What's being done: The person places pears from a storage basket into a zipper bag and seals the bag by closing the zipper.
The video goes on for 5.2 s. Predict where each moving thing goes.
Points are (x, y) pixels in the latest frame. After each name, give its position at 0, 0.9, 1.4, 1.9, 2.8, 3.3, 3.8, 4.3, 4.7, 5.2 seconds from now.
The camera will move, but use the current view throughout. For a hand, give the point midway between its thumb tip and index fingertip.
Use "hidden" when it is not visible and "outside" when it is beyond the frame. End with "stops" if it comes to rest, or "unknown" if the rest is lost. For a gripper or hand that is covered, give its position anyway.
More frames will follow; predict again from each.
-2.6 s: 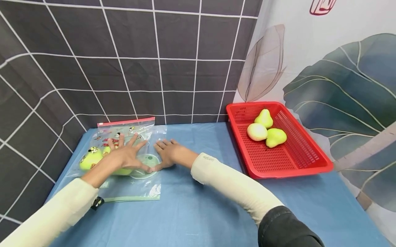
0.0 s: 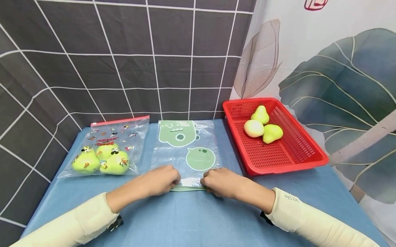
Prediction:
green-zip clear bag: (186, 154) (185, 155) (181, 150) (184, 146) (181, 140) (181, 140) (182, 140) (181, 138) (186, 133) (193, 130)
left hand: (175, 187) (180, 183) (188, 171) (188, 132) (184, 112) (185, 109) (187, 109) (187, 109) (193, 99) (184, 96)
right hand: (212, 191) (217, 183) (215, 160) (218, 121) (248, 106) (257, 123) (254, 128) stops

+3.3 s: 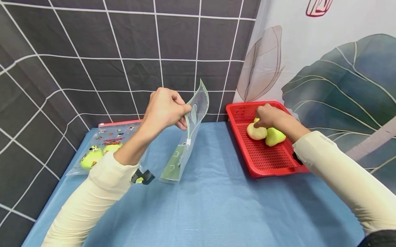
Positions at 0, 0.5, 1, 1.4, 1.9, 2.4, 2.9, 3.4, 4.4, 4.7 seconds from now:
green-zip clear bag: (185, 141) (186, 141) (185, 139) (189, 134) (197, 131) (198, 131) (198, 131) (198, 133) stops
pale yellow pear: (256, 131) (256, 131) (255, 131) (255, 131) (255, 131) (252, 125) (247, 102) (228, 68) (203, 97) (200, 134)
left hand: (190, 110) (191, 110) (192, 111) (197, 101) (189, 98) (190, 96) stops
right hand: (259, 125) (257, 131) (256, 132) (256, 133) (258, 133) (255, 126) (252, 104) (231, 68) (205, 97) (202, 96)

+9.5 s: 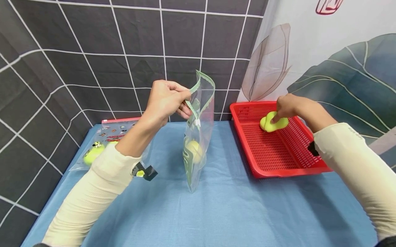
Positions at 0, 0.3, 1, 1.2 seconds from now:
green pear: (276, 121) (271, 108) (252, 83) (245, 75)
right hand: (280, 120) (278, 109) (260, 81) (253, 73)

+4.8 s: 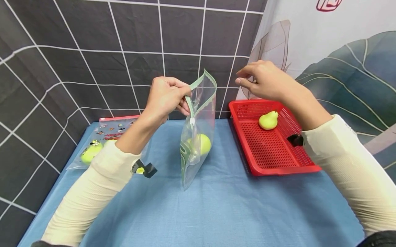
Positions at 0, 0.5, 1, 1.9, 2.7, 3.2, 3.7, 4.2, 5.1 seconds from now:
green pear: (201, 145) (197, 151) (191, 159) stops
green pear: (269, 121) (269, 121) (269, 121) (265, 121) (257, 116) (256, 105) (253, 92) (244, 73) (216, 62)
right hand: (240, 78) (258, 90) (270, 104) (276, 117) (269, 115) (267, 105) (263, 91) (256, 75) (229, 64)

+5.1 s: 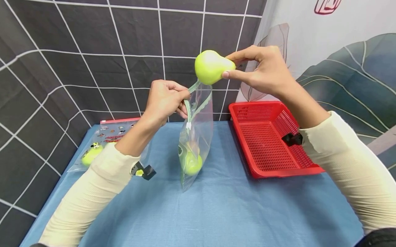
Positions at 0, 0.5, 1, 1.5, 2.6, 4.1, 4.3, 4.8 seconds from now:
green-zip clear bag: (196, 134) (196, 134) (195, 134) (196, 133) (192, 134) (188, 132) stops
green pear: (192, 163) (192, 163) (191, 163) (191, 163) (194, 161) (200, 159) stops
green pear: (212, 67) (206, 83) (200, 141) (201, 141) (197, 140) (169, 154) stops
left hand: (191, 94) (189, 93) (189, 94) (194, 93) (183, 87) (173, 94) (178, 92) (215, 92)
right hand: (228, 67) (221, 78) (221, 81) (214, 104) (196, 120) (231, 92) (231, 94) (230, 97)

